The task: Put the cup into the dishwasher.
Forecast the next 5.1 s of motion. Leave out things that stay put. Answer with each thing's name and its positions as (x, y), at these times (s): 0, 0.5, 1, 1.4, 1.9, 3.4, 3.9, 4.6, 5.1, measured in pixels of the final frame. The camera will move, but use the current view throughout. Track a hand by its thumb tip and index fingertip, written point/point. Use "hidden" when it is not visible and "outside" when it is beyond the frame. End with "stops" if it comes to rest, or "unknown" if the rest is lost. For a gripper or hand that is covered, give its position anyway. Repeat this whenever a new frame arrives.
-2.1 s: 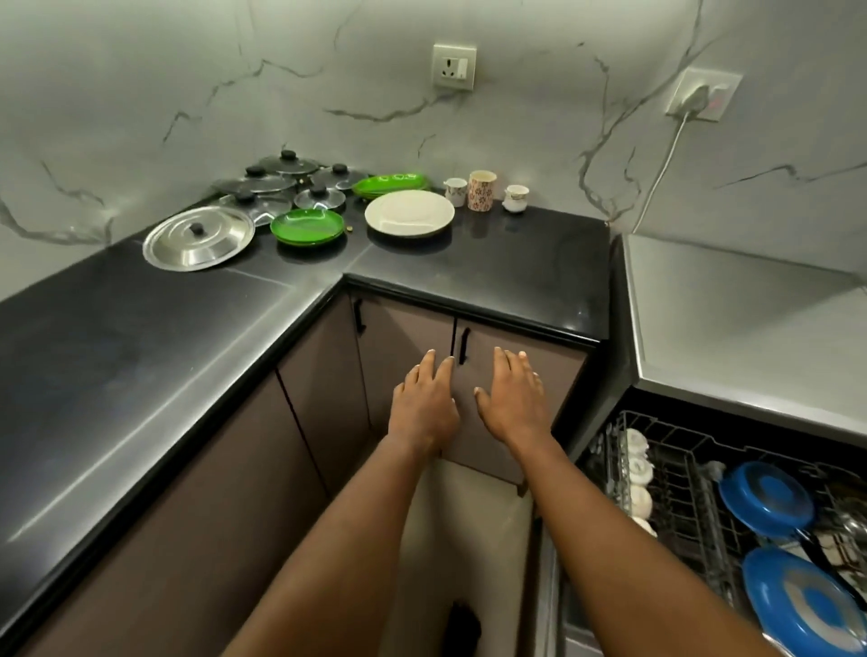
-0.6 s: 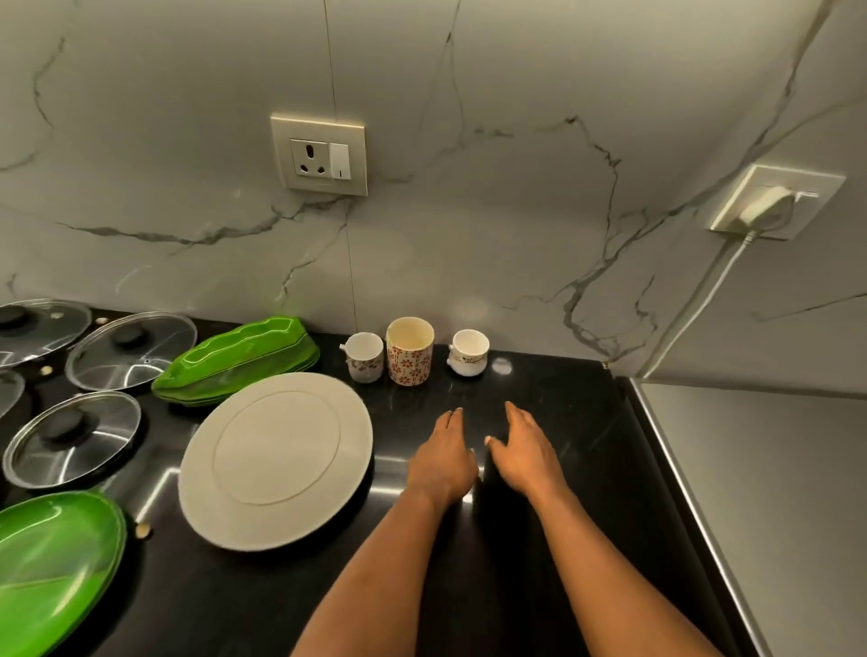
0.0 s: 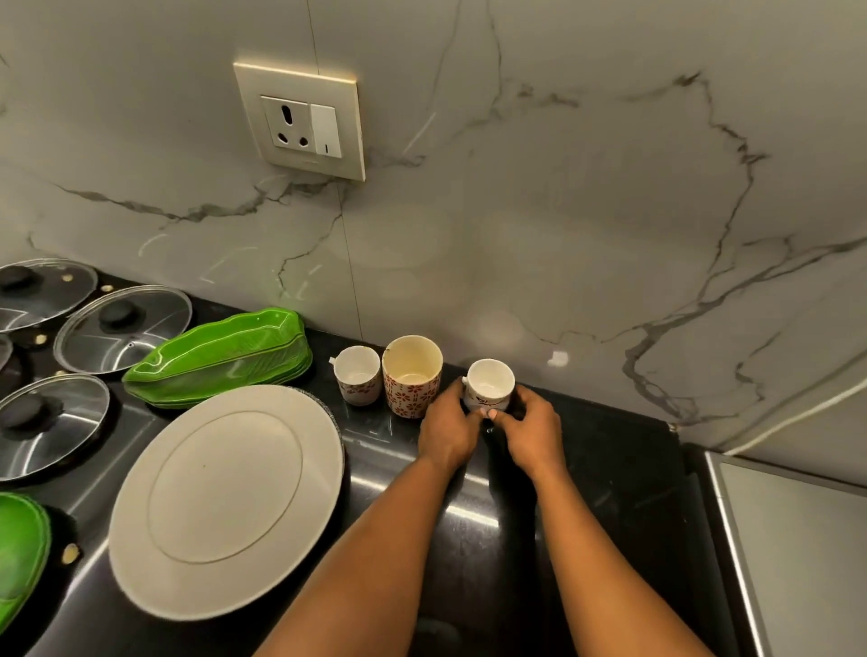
white teacup with branch pattern: (489, 385) (485, 420) (436, 556) outside outside hidden hidden outside outside
left hand: (481, 413)/(468, 387) (482, 453)/(469, 421) (422, 616)/(401, 543) outside outside unknown
right hand: (486, 416)/(498, 389) (486, 454)/(501, 425) (433, 629)/(467, 568) outside outside unknown

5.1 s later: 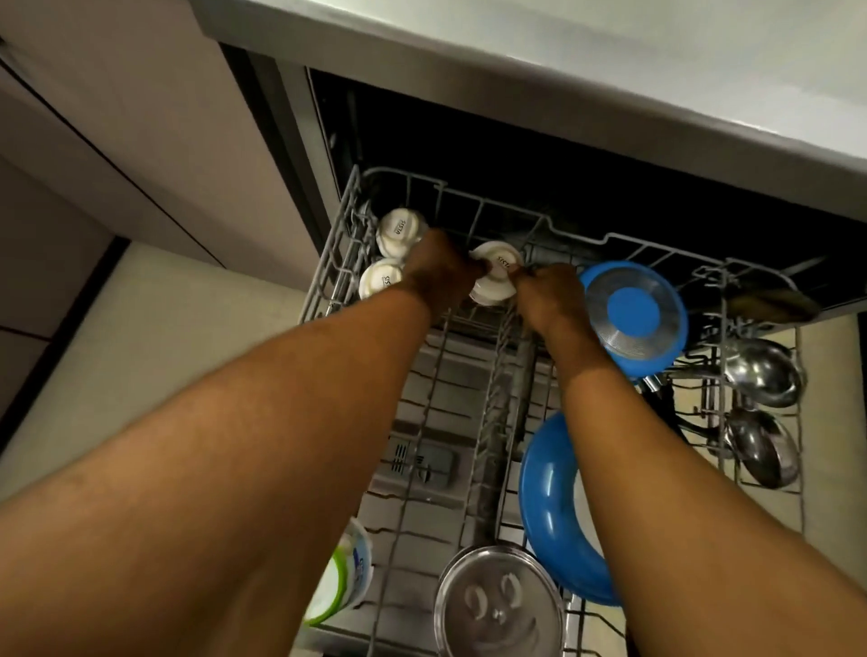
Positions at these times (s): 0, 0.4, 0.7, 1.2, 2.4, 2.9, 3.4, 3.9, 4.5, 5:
left hand: (486, 266)/(464, 267) (487, 264)/(459, 253) (484, 261)/(462, 247) (464, 323)/(468, 294) unknown
right hand: (507, 261)/(514, 290) (518, 267)/(528, 278) (522, 263)/(536, 271) (513, 331)/(514, 315) unknown

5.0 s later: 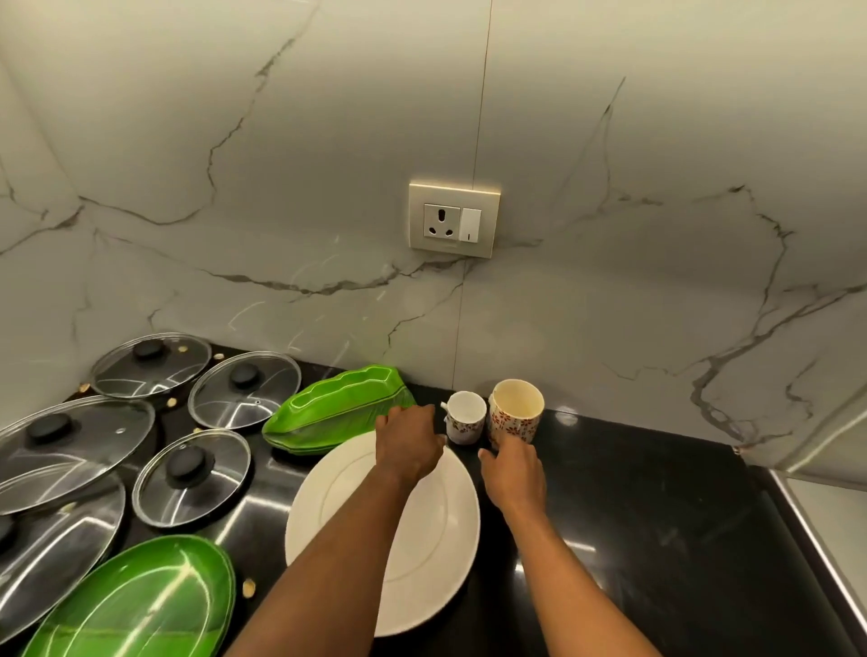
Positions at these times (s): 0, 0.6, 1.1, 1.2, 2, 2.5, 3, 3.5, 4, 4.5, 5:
small patterned teacup: (465, 417) (463, 411) (466, 411) (471, 425) outside outside hidden hidden hidden outside outside
left hand: (442, 433)/(432, 414) (454, 430)/(446, 403) (464, 448)/(450, 408) (463, 463)/(449, 423) outside outside unknown
right hand: (482, 449)/(490, 438) (465, 432)/(469, 433) (470, 436)/(477, 426) (477, 453)/(482, 442) outside outside unknown

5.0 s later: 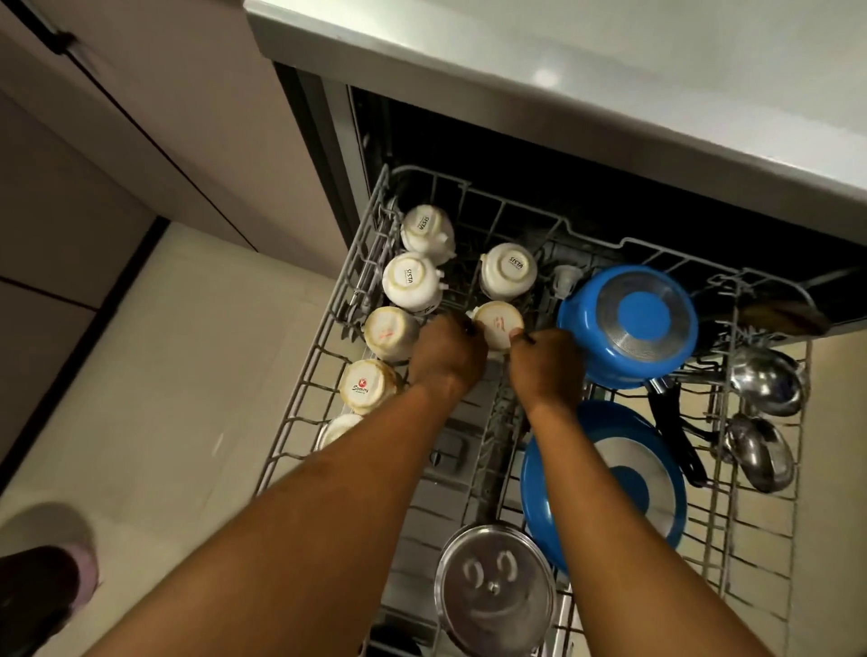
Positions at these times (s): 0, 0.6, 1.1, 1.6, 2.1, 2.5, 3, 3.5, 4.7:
left hand: (475, 322)/(468, 327) (475, 320)/(469, 306) (475, 323)/(469, 301) (444, 371)/(452, 334) (318, 540)/(338, 438) outside unknown
right hand: (520, 327)/(519, 345) (509, 329)/(506, 344) (507, 330)/(520, 340) (517, 390)/(534, 363) (403, 509)/(452, 428) outside unknown

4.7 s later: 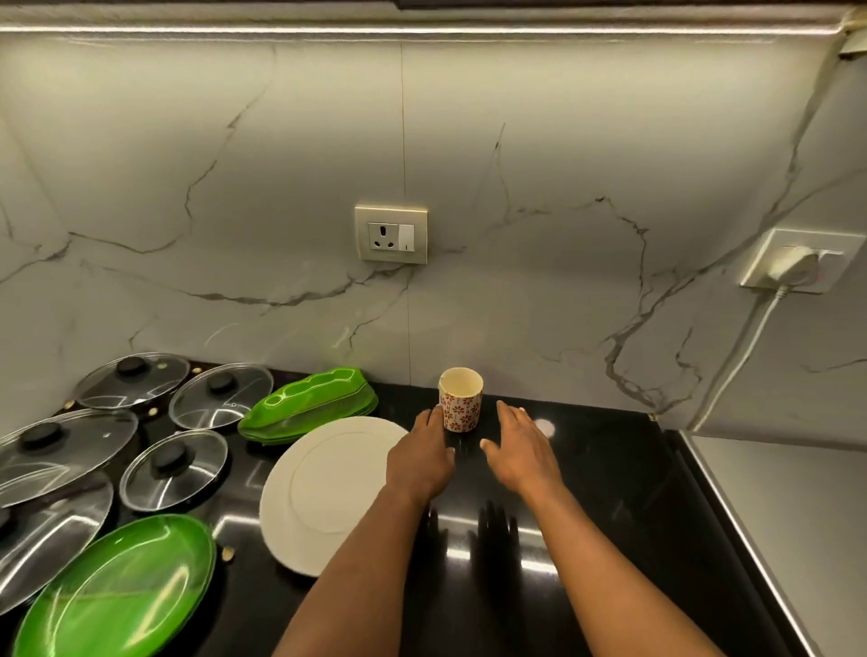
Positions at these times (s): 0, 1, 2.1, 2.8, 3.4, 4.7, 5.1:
cream mug with red flowers: (461, 398) (462, 394) (571, 613) outside hidden outside outside
left hand: (453, 444)/(438, 400) (460, 423)/(449, 408) outside/(544, 625) outside unknown
right hand: (482, 436)/(504, 394) (460, 424)/(479, 397) outside/(598, 599) outside unknown

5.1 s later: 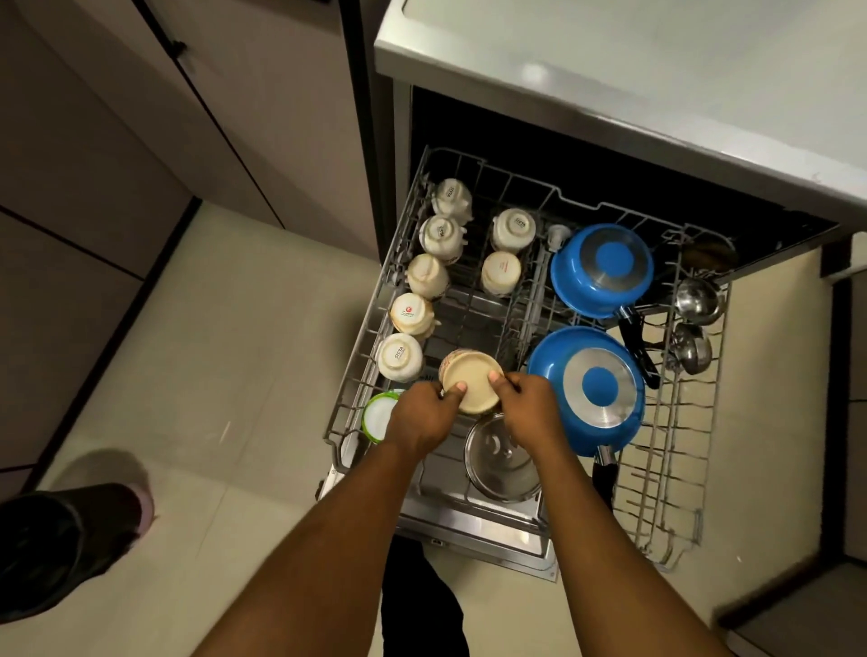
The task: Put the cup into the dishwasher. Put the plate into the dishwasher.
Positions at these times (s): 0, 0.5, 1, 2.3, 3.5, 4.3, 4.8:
cream mug with red flowers: (471, 381) (466, 371) (464, 373) (503, 298) stops
upper dishwasher wire rack: (531, 339) (531, 339) (531, 339) (531, 339) (558, 314) (553, 306) (556, 275)
left hand: (463, 382)/(451, 408) (453, 366)/(443, 392) (451, 372)/(435, 391) (448, 537)/(445, 485) (474, 383)/(483, 342) (490, 343)/(495, 313) (492, 318)/(500, 280)
right hand: (492, 373)/(489, 393) (484, 363)/(484, 389) (479, 366)/(481, 388) (517, 539)/(535, 511) (546, 397)/(582, 363) (541, 362)/(587, 340) (535, 338)/(589, 306)

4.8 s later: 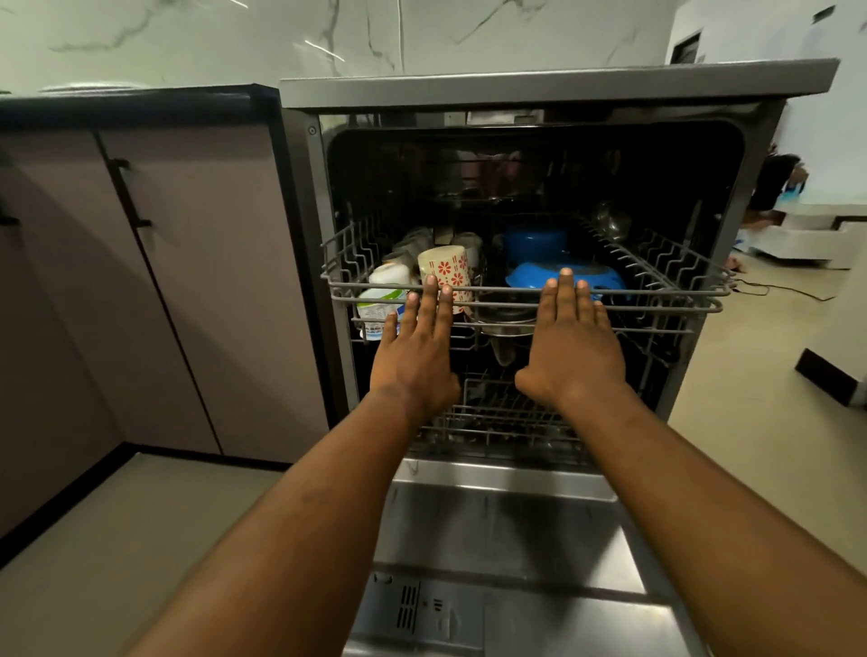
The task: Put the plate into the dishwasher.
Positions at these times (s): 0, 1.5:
upper dishwasher wire rack: (508, 278) (511, 258)
left hand: (455, 362)/(442, 282) (460, 308)/(451, 244)
right hand: (520, 363)/(557, 273) (508, 313)/(535, 241)

